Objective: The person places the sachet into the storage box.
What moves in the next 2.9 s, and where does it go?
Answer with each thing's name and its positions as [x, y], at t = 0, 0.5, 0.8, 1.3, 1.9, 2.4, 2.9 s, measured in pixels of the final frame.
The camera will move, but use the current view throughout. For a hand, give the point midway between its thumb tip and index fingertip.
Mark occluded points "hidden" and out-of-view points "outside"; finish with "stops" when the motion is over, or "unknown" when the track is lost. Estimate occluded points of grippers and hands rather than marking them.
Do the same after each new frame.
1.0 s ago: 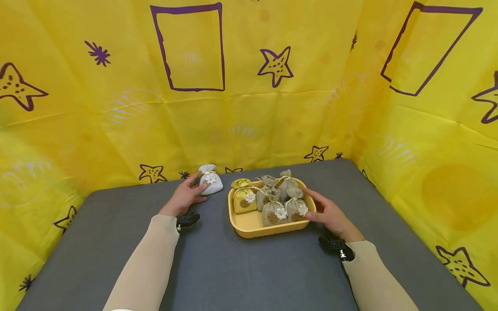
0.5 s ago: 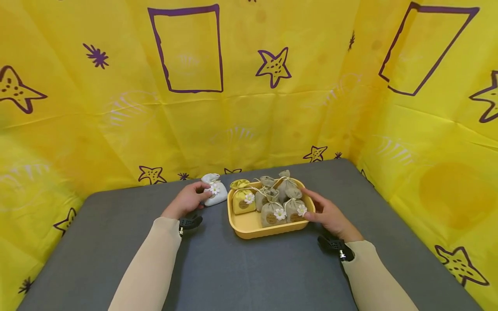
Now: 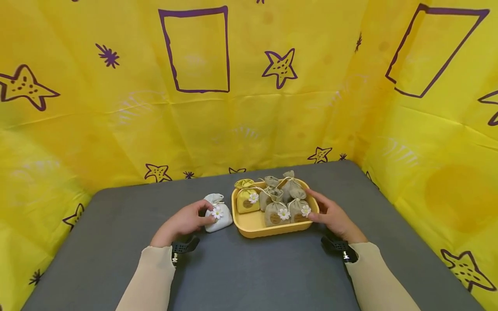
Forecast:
white fabric sachet: [218, 214] [219, 213] [215, 209] [213, 193] [247, 199] [252, 209] [252, 210]
left hand: [211, 218] [218, 214] [212, 211] [208, 193] [243, 200] [246, 209] [245, 209]

